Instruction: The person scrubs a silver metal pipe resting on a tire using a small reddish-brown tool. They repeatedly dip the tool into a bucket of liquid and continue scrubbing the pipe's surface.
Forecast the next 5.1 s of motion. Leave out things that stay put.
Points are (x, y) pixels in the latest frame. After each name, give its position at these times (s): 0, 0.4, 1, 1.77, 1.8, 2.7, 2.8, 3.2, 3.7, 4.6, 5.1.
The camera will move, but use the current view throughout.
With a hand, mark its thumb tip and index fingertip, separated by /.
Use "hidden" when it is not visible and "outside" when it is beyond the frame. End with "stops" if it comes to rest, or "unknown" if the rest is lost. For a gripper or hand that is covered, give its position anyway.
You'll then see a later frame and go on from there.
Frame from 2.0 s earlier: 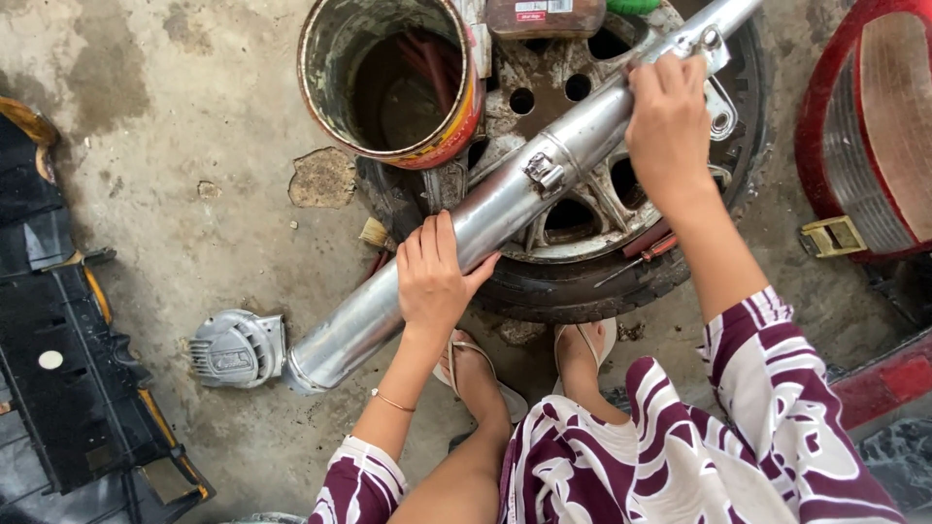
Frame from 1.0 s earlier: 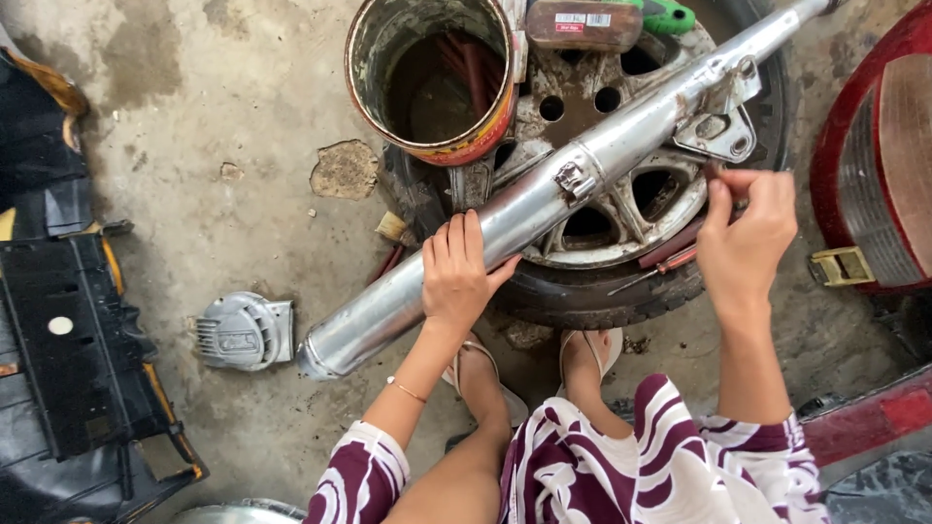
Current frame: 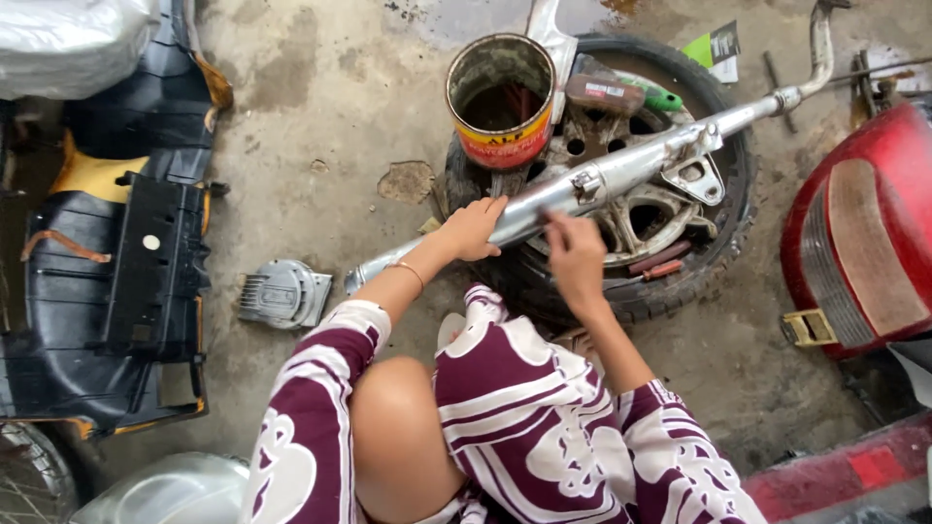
folded reddish-brown sandpaper: (546, 215) (552, 191) (551, 192) (603, 163) (604, 150) hidden hidden hidden (531, 50) (614, 166) (608, 160)
left hand: (499, 253)/(506, 198) (494, 259)/(502, 205) (506, 247)/(496, 190) (535, 244)/(527, 231) (538, 240)/(525, 235) (519, 214)/(504, 211) (521, 218)/(502, 211) (524, 218)/(506, 211) (523, 206)/(508, 203) (515, 220)/(501, 212) (524, 223)/(502, 212)
right hand: (547, 225)/(549, 212) (556, 200)/(557, 201) (554, 201)/(556, 194) (606, 177)/(606, 169) (611, 159)/(615, 144) (491, 98)/(494, 109) (491, 99)/(497, 110) (487, 100)/(493, 111) (534, 59)/(541, 51) (613, 173)/(618, 166) (615, 165)/(613, 160)

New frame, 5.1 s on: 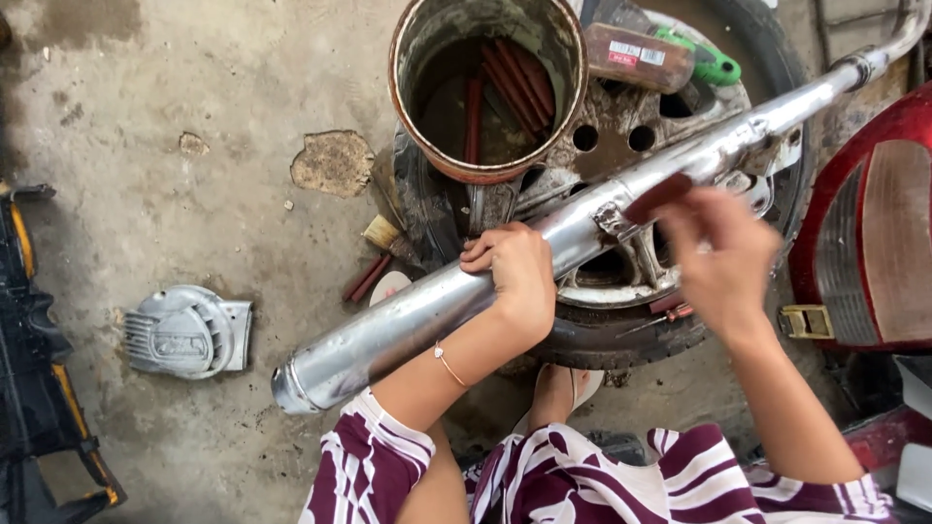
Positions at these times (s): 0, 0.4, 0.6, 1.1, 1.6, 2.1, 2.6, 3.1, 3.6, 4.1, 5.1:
folded reddish-brown sandpaper: (658, 198) (641, 165) (613, 197) (619, 181) (615, 196) (600, 212) (595, 230) (596, 224) (597, 211) (609, 206) (614, 199)
left hand: (520, 258)/(488, 243) (532, 267)/(488, 243) (531, 263)/(489, 243) (551, 281)/(487, 245) (556, 286)/(486, 248) (548, 291)/(490, 249) (546, 292)/(487, 252) (542, 292)/(484, 249) (548, 290)/(487, 248) (547, 294)/(487, 252) (534, 283)/(483, 252)
right hand: (669, 209)/(667, 200) (650, 187)/(638, 165) (652, 193)/(621, 179) (654, 171)/(629, 163) (665, 186)/(614, 184) (634, 204)/(604, 204) (625, 218)/(602, 216) (634, 213)/(605, 216) (623, 207)/(601, 207) (636, 191)/(619, 192) (651, 185)/(629, 188)

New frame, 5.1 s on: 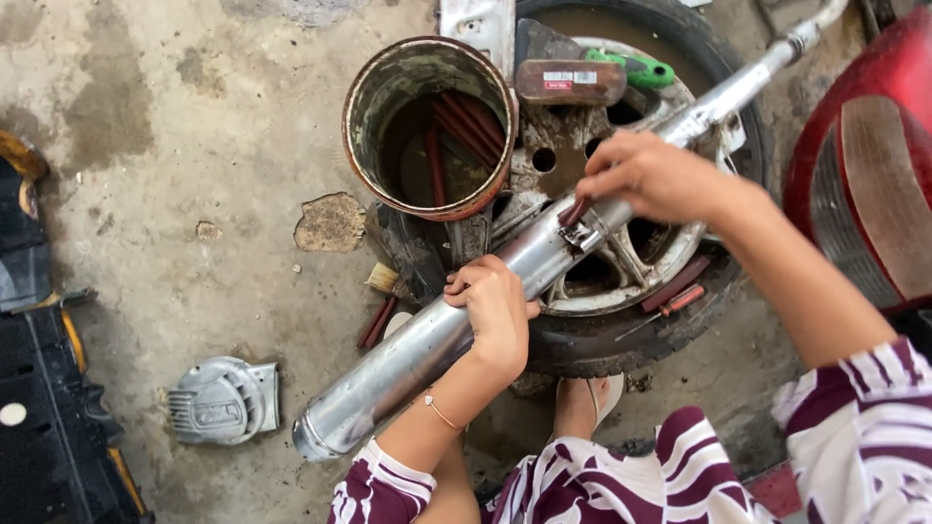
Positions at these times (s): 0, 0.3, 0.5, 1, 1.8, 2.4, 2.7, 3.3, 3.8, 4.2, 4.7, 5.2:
folded reddish-brown sandpaper: (575, 211) (566, 227) (572, 218) (574, 230) (570, 230) (558, 194) (575, 202) (583, 211) (568, 195) (550, 185) (547, 231) (532, 237)
left hand: (523, 302)/(466, 283) (527, 305)/(467, 281) (533, 312)/(466, 284) (514, 293)/(464, 281) (502, 296)/(465, 283) (537, 311)/(467, 278) (531, 316)/(467, 282) (499, 299)/(465, 280) (474, 297)/(464, 280) (477, 298)/(464, 280) (498, 302)/(465, 279) (505, 300)/(464, 281)
right hand: (606, 191)/(587, 198) (582, 212)/(563, 223) (600, 202)/(578, 210) (597, 215)/(582, 221) (589, 220)/(575, 227) (573, 215)/(577, 204) (584, 226)/(589, 214) (594, 237)/(595, 225) (571, 201)/(576, 195) (558, 190)/(562, 186) (578, 215)/(552, 219) (559, 221)/(542, 226)

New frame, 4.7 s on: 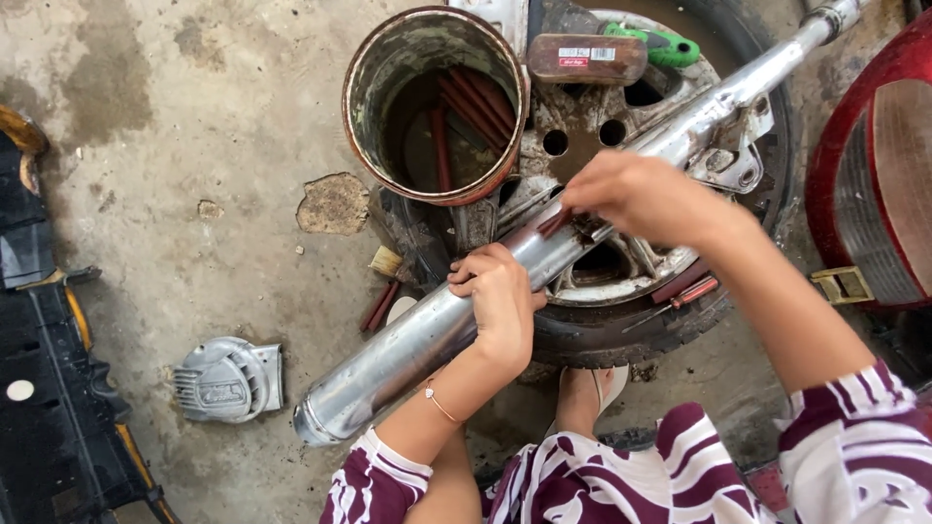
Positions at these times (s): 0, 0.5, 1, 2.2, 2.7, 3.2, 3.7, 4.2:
folded reddish-brown sandpaper: (555, 221) (539, 228) (570, 206) (576, 188) (591, 198) (585, 190) (572, 194) (568, 210)
left hand: (501, 293)/(468, 269) (509, 291)/(467, 271) (507, 295)/(467, 267) (473, 291)/(466, 272) (472, 290)/(465, 270) (469, 289)/(464, 268) (539, 300)/(468, 270) (487, 288)/(466, 271)
right hand: (588, 206)/(560, 209) (568, 211)/(549, 216) (597, 208)/(587, 201) (583, 201)/(586, 191) (597, 217)/(599, 212) (597, 214)/(600, 211) (604, 174)/(584, 179) (608, 192)/(571, 198)

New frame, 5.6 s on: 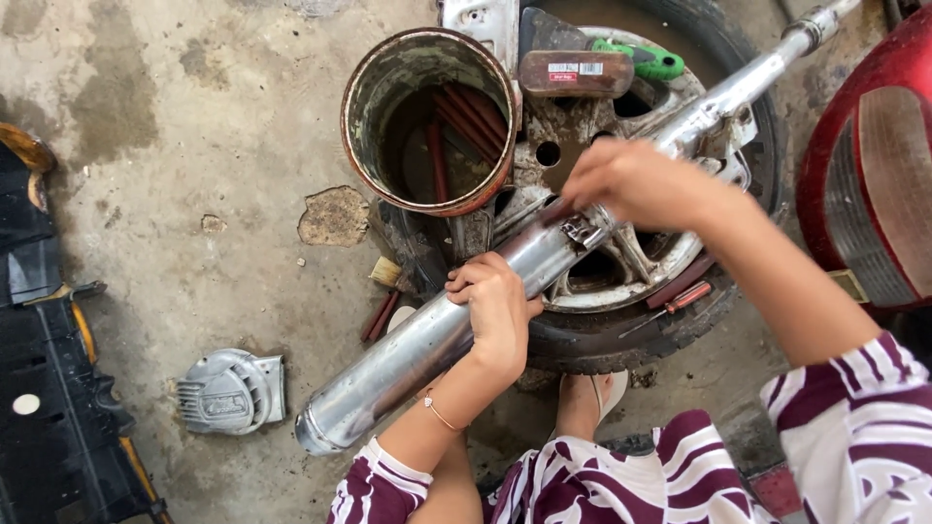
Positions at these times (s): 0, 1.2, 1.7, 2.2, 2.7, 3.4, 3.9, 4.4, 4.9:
folded reddish-brown sandpaper: (556, 211) (549, 186) (624, 246) (605, 243) (608, 222) (594, 208) (610, 209) (627, 191) (600, 187)
silver metal exhaust pipe: (577, 223) (569, 227) (566, 223) (563, 223) (555, 225) stops
left hand: (540, 303)/(467, 278) (517, 302)/(464, 279) (531, 310)/(465, 280) (531, 304)/(470, 281) (526, 306)/(464, 275) (521, 305)/(464, 273) (525, 307)/(462, 276) stops
right hand: (585, 197)/(564, 202) (557, 197)/(561, 193) (625, 250)/(631, 245) (609, 246)/(610, 244) (608, 232)/(611, 235) (595, 227)/(603, 228) (638, 171)/(633, 172) (631, 198)/(629, 196) (612, 198)/(600, 204)

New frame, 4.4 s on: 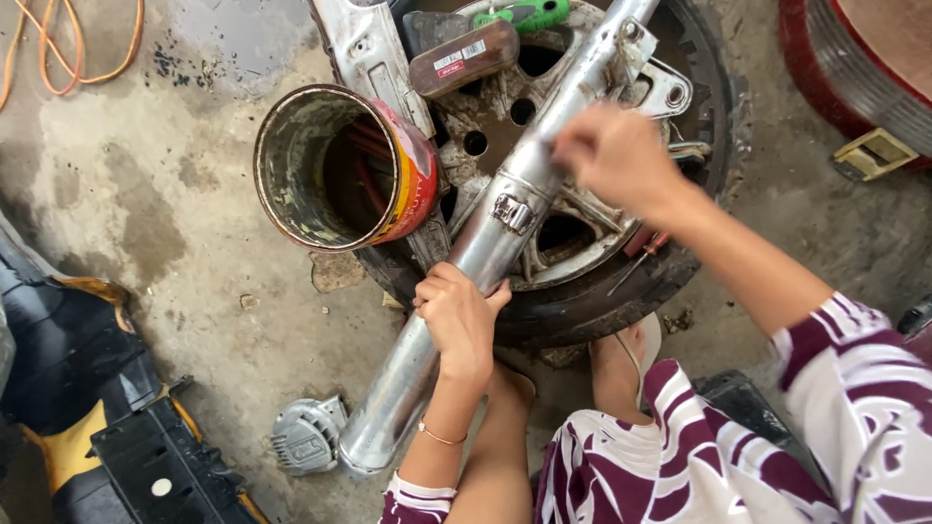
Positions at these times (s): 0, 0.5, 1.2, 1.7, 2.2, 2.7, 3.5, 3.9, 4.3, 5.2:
folded reddish-brown sandpaper: (555, 151) (528, 157) (508, 184) (494, 233) (494, 235) (510, 200) (511, 201) (498, 236) (497, 197) (472, 226)
left hand: (508, 290)/(436, 285) (512, 286)/(438, 286) (515, 295)/(435, 285) (525, 292)/(428, 292) stops
right hand: (562, 156)/(558, 156) (542, 164)/(536, 173) (523, 192)/(528, 187) (514, 211)/(503, 224) (513, 209)/(494, 227) (527, 180)/(513, 182) (526, 184)/(505, 186) (518, 199)/(502, 208) (506, 181)/(493, 183) (482, 216)/(481, 215)

